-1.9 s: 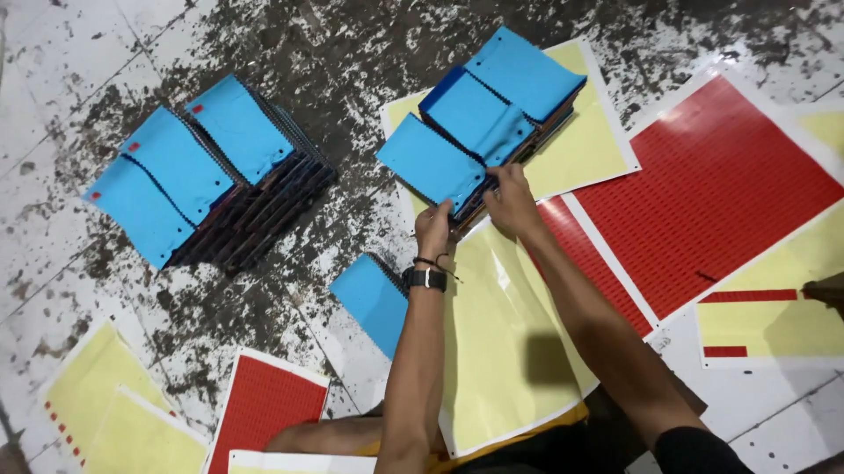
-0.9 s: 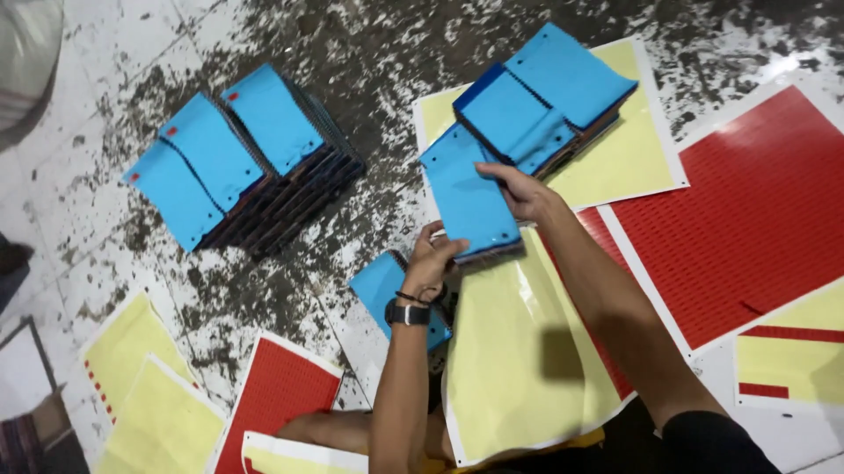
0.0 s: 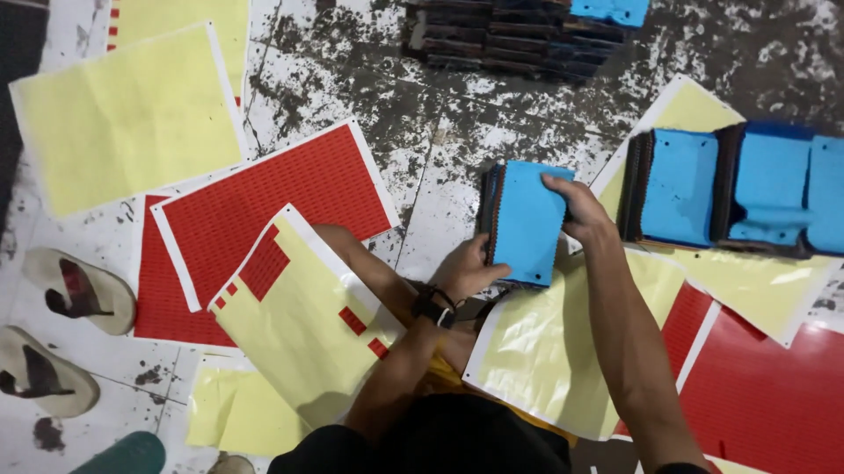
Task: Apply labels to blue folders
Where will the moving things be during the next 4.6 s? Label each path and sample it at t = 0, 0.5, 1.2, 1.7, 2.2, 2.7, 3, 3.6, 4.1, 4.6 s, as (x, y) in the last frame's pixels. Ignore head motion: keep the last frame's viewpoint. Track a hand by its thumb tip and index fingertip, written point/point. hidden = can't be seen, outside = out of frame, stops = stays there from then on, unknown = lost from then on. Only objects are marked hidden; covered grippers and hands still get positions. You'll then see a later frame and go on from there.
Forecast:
blue fabric swatch bundle: (772, 188) (772, 188) (772, 188) (772, 188) (772, 188) (772, 188) (772, 188) (772, 199) (784, 202) (769, 212)
left hand: (519, 270)/(486, 237) (503, 274)/(483, 235) (507, 223)/(483, 191) (516, 187)/(504, 155) (506, 191)/(486, 182) (581, 199)/(584, 172) (702, 243)/(703, 218) (749, 229)/(710, 208) (762, 220)/(736, 213) (749, 235)/(725, 208)
right hand: (538, 172)/(538, 179) (525, 172)/(527, 182) (543, 175)/(539, 182) (530, 175)/(540, 163) (554, 167)/(570, 159) (663, 204)/(674, 195) (761, 258)/(787, 250) (790, 261)/(779, 259) (828, 249)/(735, 237) (828, 210)/(763, 199)

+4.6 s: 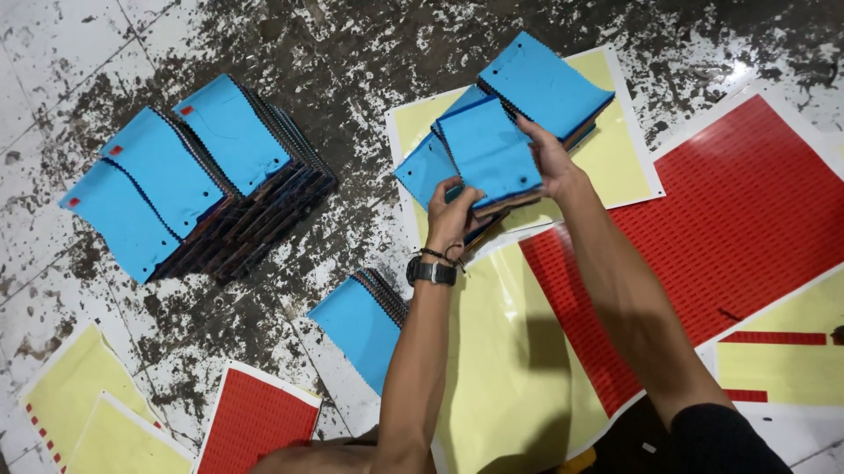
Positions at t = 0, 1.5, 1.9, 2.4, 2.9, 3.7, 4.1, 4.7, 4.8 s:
blue fabric swatch bundle: (491, 151) (353, 342) (359, 329) (331, 354) (353, 334) (343, 331) stops
left hand: (482, 192)/(463, 179) (351, 415)/(330, 366) (347, 413)/(320, 363) (301, 357)/(282, 335) (331, 322)/(316, 312) (492, 95)/(477, 79) (494, 72)/(486, 76) (500, 74)/(487, 66) (493, 74)/(480, 69)
right hand: (516, 115)/(493, 137) (351, 301)/(344, 281) (372, 278)/(367, 260) (333, 301)/(342, 264) (340, 305)/(352, 267) (568, 110)/(585, 103) (576, 98)/(583, 95) (580, 92)/(586, 88) (601, 81)/(617, 75)

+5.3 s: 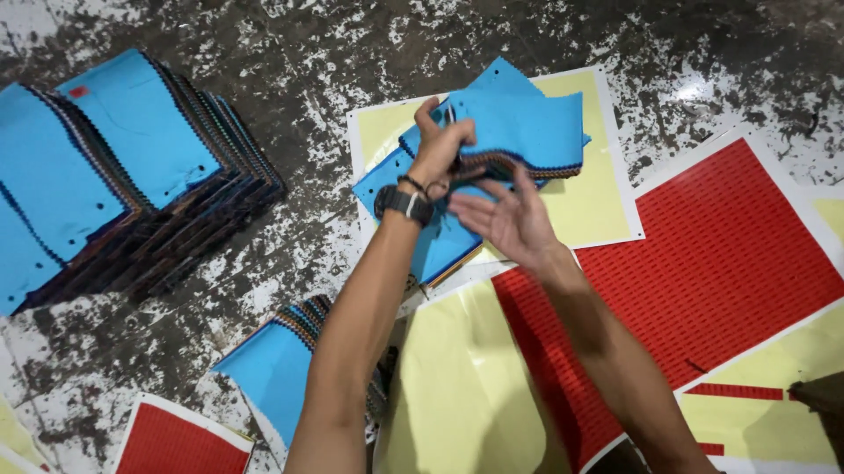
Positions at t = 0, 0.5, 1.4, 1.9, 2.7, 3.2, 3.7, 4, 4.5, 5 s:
blue fabric swatch bundle: (517, 134) (510, 189) (358, 382) (272, 412) (269, 423) (270, 419) (261, 411) (266, 419) (280, 419) (289, 411)
left hand: (476, 135)/(440, 104) (469, 157)/(459, 162) (310, 321)/(306, 289) (213, 385)/(210, 354) (219, 384)/(220, 357) (224, 379)/(224, 352) (222, 367)/(200, 348) (171, 434)/(159, 395) (195, 466)/(210, 410) (232, 384)/(215, 348)
right hand: (521, 167)/(471, 180) (517, 182)/(533, 182) (352, 410)/(374, 332) (287, 414)/(306, 365) (268, 442)/(309, 375) (277, 432)/(305, 377) (277, 441)/(314, 372) (309, 399)/(305, 347) (328, 397)/(312, 347) (246, 399)/(255, 334)

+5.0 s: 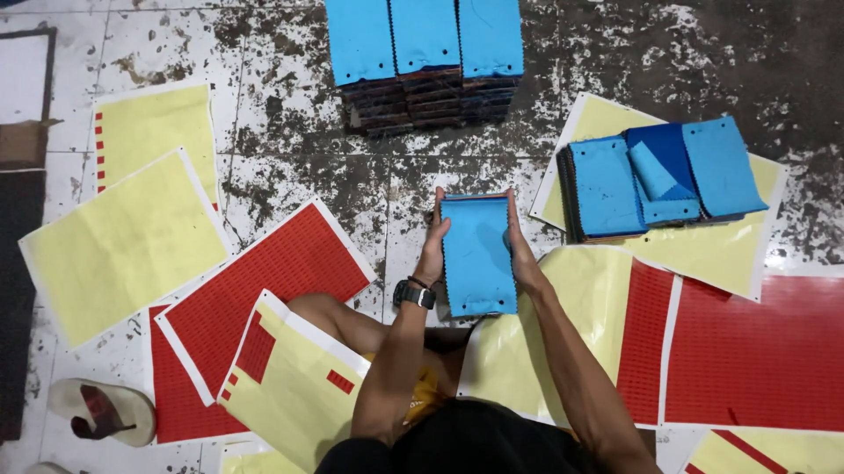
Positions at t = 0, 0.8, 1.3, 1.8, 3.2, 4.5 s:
yellow backing sheet with a band of red labels: (571, 337) (571, 337) (571, 337) (571, 337) (569, 318) (575, 321)
left hand: (441, 217)/(432, 189) (452, 204)/(438, 180) (460, 231)/(426, 202) (464, 248)/(445, 218) (599, 390)/(602, 332) (606, 397)/(599, 392)
right hand: (509, 218)/(509, 188) (511, 209)/(511, 184) (541, 255)/(533, 224) (612, 358)/(611, 365) (593, 401)/(613, 393) (605, 406)/(619, 400)

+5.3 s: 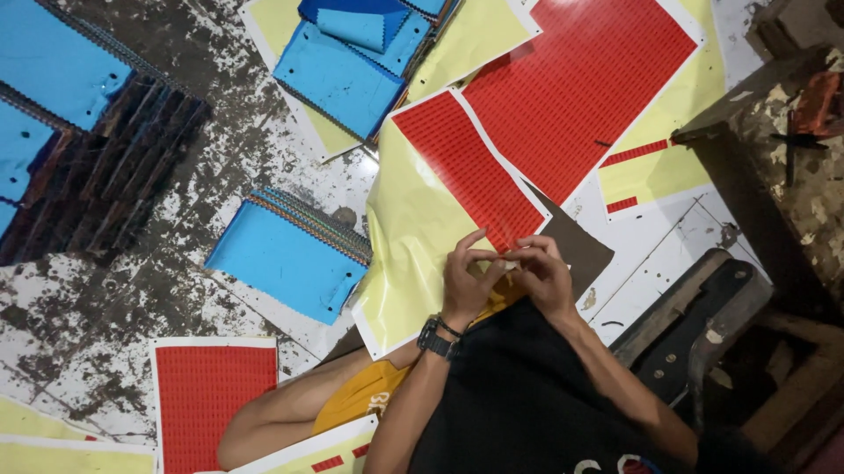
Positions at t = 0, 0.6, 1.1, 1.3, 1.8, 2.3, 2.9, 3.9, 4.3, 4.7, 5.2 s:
small red label: hidden hidden (473, 231) (468, 226) (456, 216) (442, 212) (439, 215) (435, 219) (435, 217) (420, 212) (296, 256)
small red label: hidden hidden hidden hidden (477, 233) (469, 228) (469, 235) (468, 237) (467, 238) (456, 223) hidden
small red label: hidden hidden hidden hidden hidden (479, 243) (478, 246) (478, 244) (477, 243) (467, 229) (339, 250)
small red label: hidden hidden hidden hidden hidden hidden (495, 232) (454, 286) (448, 286) (435, 277) (361, 319)
small red label: hidden hidden hidden hidden hidden hidden hidden (424, 222) (423, 222) (404, 219) (284, 270)
left hand: (506, 262)/(488, 230) (497, 264)/(471, 228) (491, 262)/(466, 229) (487, 263)/(469, 234) (484, 246)/(462, 222) (467, 243)/(441, 216) (446, 244)/(432, 221) (434, 245)/(423, 225) (428, 246)/(421, 225) (410, 241)/(404, 220) (313, 286)/(285, 271)
right hand: (507, 270)/(509, 254) (499, 258)/(507, 251) (497, 252)/(503, 245) (493, 251)/(499, 249) (496, 248)/(508, 236) (498, 255)/(506, 247) (492, 240)/(503, 228) (502, 240)/(511, 229) (495, 241)/(503, 233) (456, 288)/(464, 283) (360, 312)/(363, 304)

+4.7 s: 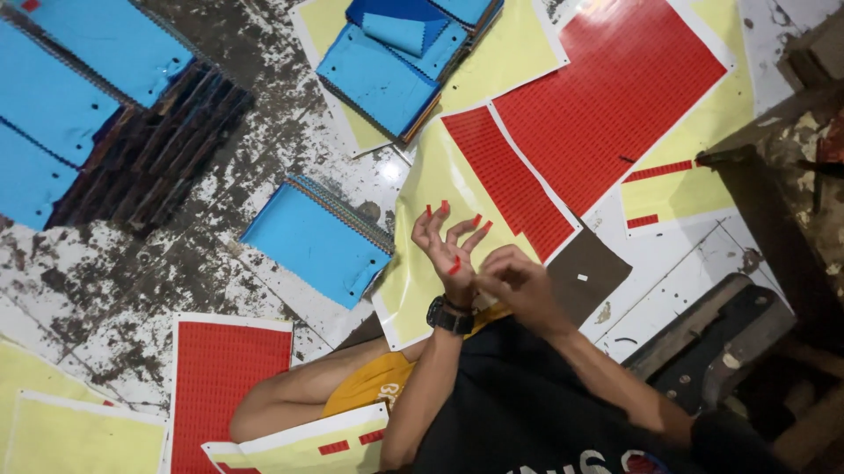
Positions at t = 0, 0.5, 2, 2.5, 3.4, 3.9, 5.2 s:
small red label: (444, 205) (328, 231) (258, 264) hidden hidden (213, 265) hidden
small red label: (488, 225) (368, 229) (299, 277) (273, 237) hidden hidden (260, 240)
small red label: (454, 269) (383, 297) (319, 329) hidden hidden hidden hidden
small red label: (429, 211) (316, 243) hidden hidden hidden hidden hidden
left hand: (433, 231)/(428, 212) (341, 260)/(315, 245) (266, 298)/(300, 281) (263, 280)/(251, 268) (255, 270)/(247, 248) (239, 281)/(222, 263) (257, 276)/(255, 255)
right hand: (474, 280)/(481, 276) (382, 289)/(386, 281) (311, 268)/(304, 264) (283, 237)/(284, 235) (277, 241)/(280, 235) (262, 227)/(266, 229) (277, 237)/(279, 233)

